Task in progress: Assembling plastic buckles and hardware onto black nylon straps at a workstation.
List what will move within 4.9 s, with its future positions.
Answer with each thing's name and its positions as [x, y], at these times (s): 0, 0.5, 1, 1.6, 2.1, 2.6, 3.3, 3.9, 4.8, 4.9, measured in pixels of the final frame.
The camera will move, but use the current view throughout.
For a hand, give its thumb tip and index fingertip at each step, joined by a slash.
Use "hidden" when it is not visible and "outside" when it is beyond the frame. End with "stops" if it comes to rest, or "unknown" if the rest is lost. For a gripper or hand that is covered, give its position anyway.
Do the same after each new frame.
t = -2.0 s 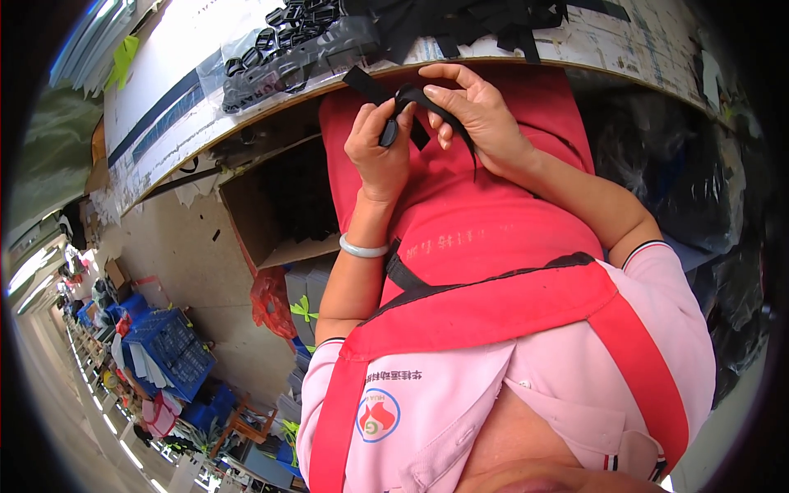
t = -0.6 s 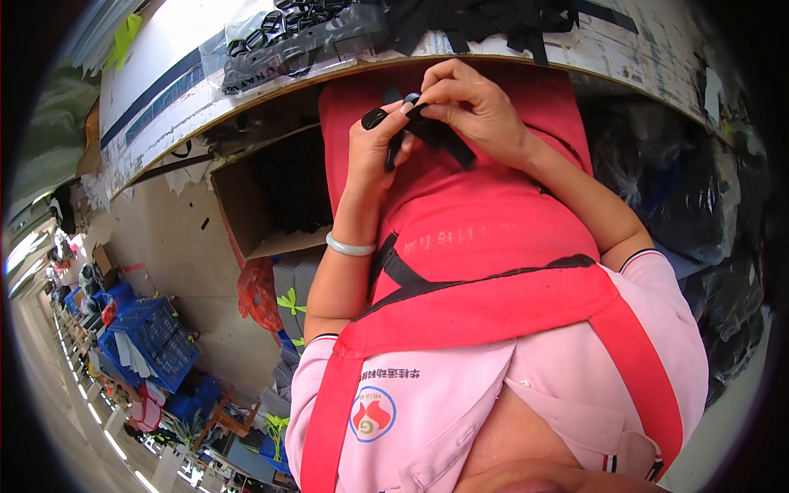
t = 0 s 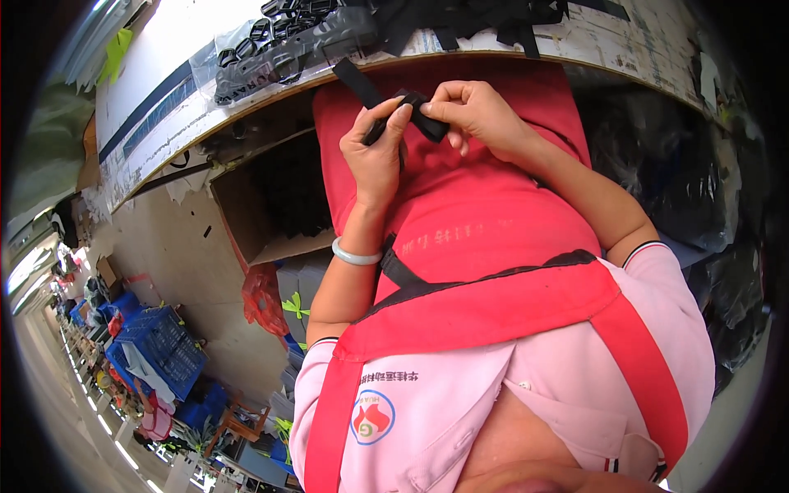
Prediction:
black nylon strap: [430, 126] [423, 124] [421, 122] [425, 120] [403, 91] hidden hidden hidden hidden hidden
black nylon strap: [362, 88] [362, 88] [362, 88] [362, 88] [362, 88] [408, 96] [423, 106] [438, 134] [418, 110] [423, 113]
black plastic buckle: [409, 101] [412, 106] [415, 109] [427, 128] [408, 113] hidden hidden hidden hidden hidden
handful of black plastic buckles: [375, 132] [377, 131] [381, 135] [388, 149] [384, 155] [386, 148] [396, 154] [386, 139] [398, 133] [395, 134]
black plastic buckle: hidden hidden hidden hidden hidden hidden [403, 128] [412, 123] [412, 112] [420, 110]
left hand: [403, 110]/[401, 102] [408, 114]/[404, 104] [411, 122]/[406, 108] [420, 140]/[419, 127] [415, 142]/[420, 137] [417, 138]/[424, 131] [381, 118]/[414, 110] [413, 130]/[412, 118] [407, 115]/[403, 98] [412, 117]/[410, 100]
right hand: [426, 109]/[436, 120] [422, 105]/[426, 110] [424, 112]/[424, 103] [429, 103]/[427, 103] [404, 71]/[400, 61] [403, 97]/[409, 104] [413, 117]/[419, 115] [423, 104]/[423, 110] [423, 95]/[418, 102] [425, 92]/[418, 97]

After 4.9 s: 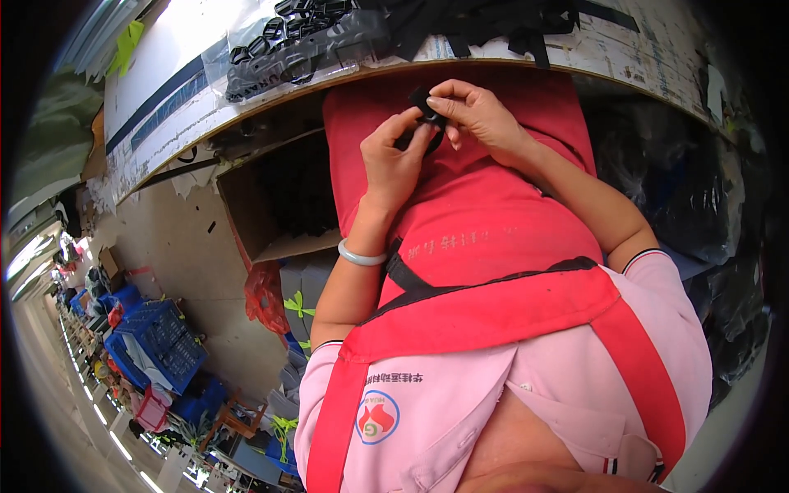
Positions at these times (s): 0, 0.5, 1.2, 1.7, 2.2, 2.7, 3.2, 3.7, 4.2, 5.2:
black nylon strap: [432, 120] [435, 121] [427, 140] [432, 147] [433, 141] [435, 142] hidden hidden hidden hidden
black nylon strap: hidden hidden hidden hidden hidden hidden hidden hidden [407, 61] [462, 126]
handful of black plastic buckles: [403, 139] [382, 130] [385, 145] [390, 148] [397, 152] [400, 156] [402, 167] [416, 142] [394, 151] hidden
black plastic buckle: [429, 116] [409, 107] [419, 117] [423, 126] [427, 135] [431, 140] hidden hidden hidden hidden
black plastic buckle: hidden hidden hidden hidden hidden hidden hidden hidden [396, 116] [419, 93]
left hand: [420, 122]/[419, 106] [402, 108]/[408, 104] [416, 130]/[413, 118] [423, 138]/[419, 125] [425, 145]/[425, 134] [430, 149]/[430, 139] [406, 155]/[397, 119] [420, 140]/[424, 129] [383, 115]/[399, 118] [420, 117]/[420, 99]
right hand: [434, 99]/[426, 103] [441, 106]/[445, 113] [436, 103]/[431, 110] [433, 115]/[431, 123] [435, 111]/[432, 107] [439, 124]/[441, 120] [353, 120]/[338, 96] [425, 104]/[425, 96] [424, 62]/[410, 46] [435, 83]/[423, 89]

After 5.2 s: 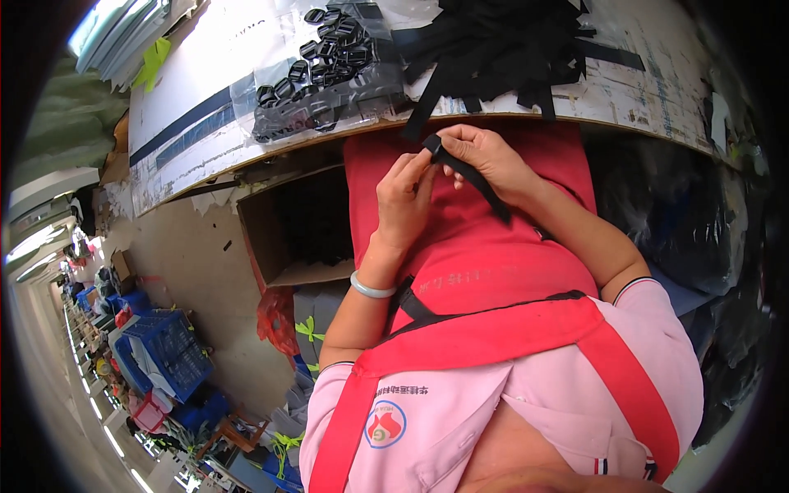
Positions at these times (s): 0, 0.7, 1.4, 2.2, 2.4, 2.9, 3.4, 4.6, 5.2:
black nylon strap: [471, 176] [454, 170] [446, 179] hidden hidden hidden hidden hidden hidden
black nylon strap: [428, 101] [428, 101] [428, 101] [411, 116] [406, 179] [442, 190] [459, 196] [440, 188] [433, 193]
black plastic buckle: [433, 144] [430, 149] [444, 173] hidden hidden hidden hidden hidden hidden
black plastic buckle: hidden hidden hidden [327, 217] [377, 200] [404, 167] [412, 168] [418, 167] [425, 173]
left hand: [433, 166]/[433, 150] [425, 157]/[427, 150] [438, 182]/[440, 173] [325, 216]/[319, 198] [370, 195]/[371, 179] [396, 177]/[410, 161] [414, 180]/[412, 169] [414, 171]/[418, 163] [421, 190]/[421, 175]
right hand: [447, 136]/[436, 140] [456, 161]/[457, 163] [452, 155]/[450, 158] [423, 127]/[418, 118] [408, 177]/[404, 167] [421, 171]/[410, 164] [429, 171]/[433, 175] [437, 181]/[454, 189] [436, 165]/[438, 175]

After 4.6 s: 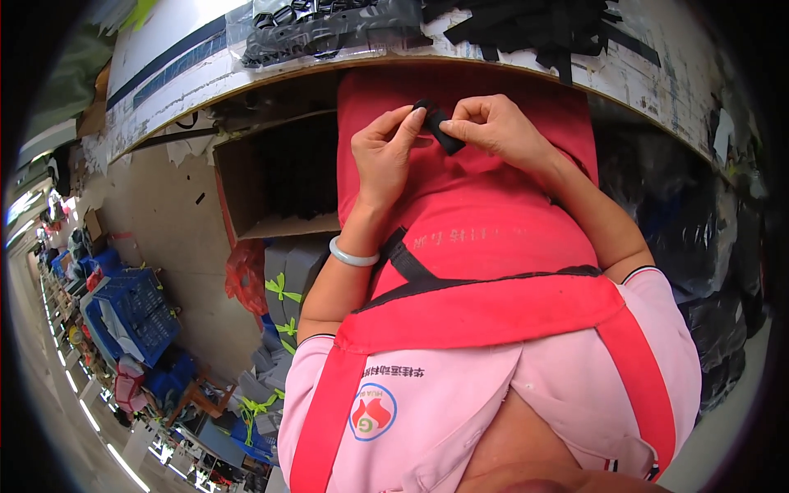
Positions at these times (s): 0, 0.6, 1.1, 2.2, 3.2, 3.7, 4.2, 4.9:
black nylon strap: [445, 133] [437, 138] [437, 148] hidden hidden hidden hidden hidden
black nylon strap: hidden hidden hidden hidden hidden hidden [474, 26] [452, 47]
black plastic buckle: [423, 110] [430, 117] [436, 134] hidden hidden hidden hidden hidden
handful of black plastic buckles: hidden hidden hidden outside [412, 137] [419, 176] [414, 178] [411, 163]
black plastic buckle: hidden hidden hidden hidden hidden [436, 118] [409, 128] [419, 117]
left hand: [418, 114]/[422, 106] [423, 134]/[425, 118] [425, 147]/[430, 133] outside [402, 85]/[433, 88] [406, 125]/[432, 131] [408, 131]/[430, 142] [402, 118]/[417, 125]
right hand: [444, 125]/[460, 137] [444, 108]/[443, 121] [438, 116]/[440, 114] [429, 129]/[426, 133] [429, 96]/[426, 93] [449, 119]/[438, 116] [483, 91]/[478, 80] [468, 65]/[464, 50]

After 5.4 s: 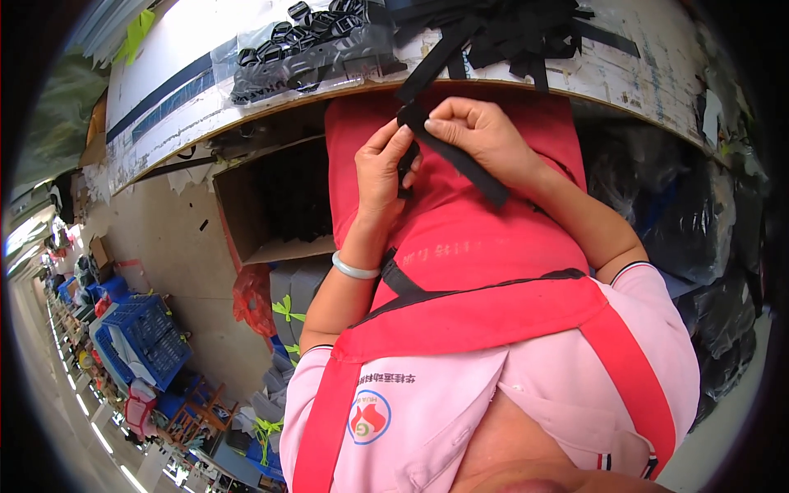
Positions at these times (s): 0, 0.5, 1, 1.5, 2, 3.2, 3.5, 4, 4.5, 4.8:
black nylon strap: [457, 158] [481, 155] [472, 168] [473, 164] [461, 168] [436, 150] [439, 155] [445, 177] [452, 171] [451, 169]
handful of black plastic buckles: [406, 166] [394, 188] [391, 195] [399, 195] [405, 184] [406, 172] [398, 161] [405, 178] [415, 175] [415, 175]
black plastic buckle: [406, 117] [411, 137] [400, 145] [412, 148] [413, 131] [411, 130] [423, 137] [438, 156] [453, 166] [452, 164]
left hand: [405, 126]/[414, 119] [392, 137]/[405, 153] [385, 143]/[392, 163] [394, 147]/[405, 165] [401, 137]/[420, 152] [410, 136]/[415, 132] [422, 146]/[422, 136] [432, 163]/[434, 149] [443, 176]/[447, 164] [443, 177]/[447, 164]
right hand: [433, 121]/[429, 124] [448, 130]/[450, 143] [436, 145]/[440, 161] [434, 134]/[425, 146] [430, 134]/[424, 130] [441, 131]/[444, 135] [434, 139]/[443, 146] [443, 140]/[442, 151] stops

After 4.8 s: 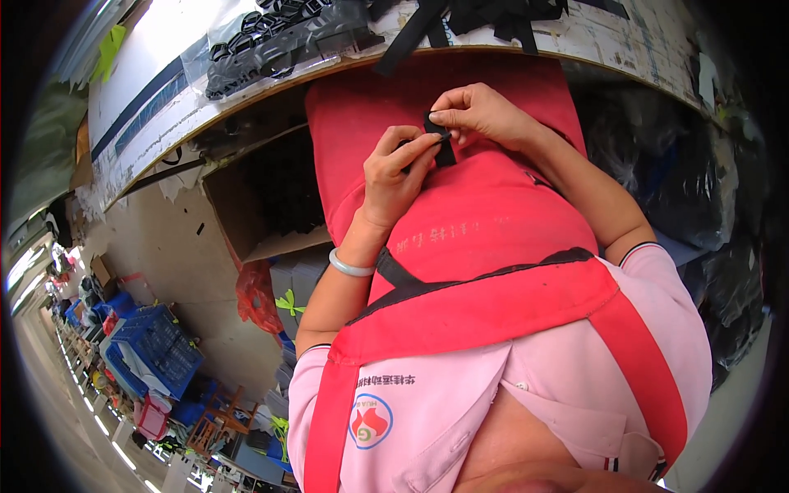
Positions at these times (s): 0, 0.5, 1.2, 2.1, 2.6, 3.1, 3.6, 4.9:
black nylon strap: [441, 141] [440, 125] [351, 83] hidden hidden hidden hidden hidden
black nylon strap: [408, 37] [408, 37] [408, 37] [408, 37] [408, 37] [408, 37] [377, 50] [438, 127]
handful of black plastic buckles: [404, 150] [408, 162] [379, 141] [381, 163] [367, 161] [376, 151] [373, 139] [382, 138]
black plastic buckle: hidden hidden [405, 170] [412, 163] [416, 159] [379, 118] [367, 106] [385, 103]
left hand: [434, 150]/[436, 136] [434, 148]/[438, 137] [368, 114]/[381, 109] [407, 163]/[406, 144] [384, 143]/[386, 134] [377, 125]/[381, 119] [375, 113]/[372, 112] [396, 122]/[391, 109]
right hand: [433, 114]/[434, 123] [438, 102]/[439, 113] [361, 78]/[353, 78] [413, 163]/[418, 170] [418, 167]/[423, 158] [401, 110]/[397, 96] [400, 52]/[386, 44] [398, 96]/[394, 100]

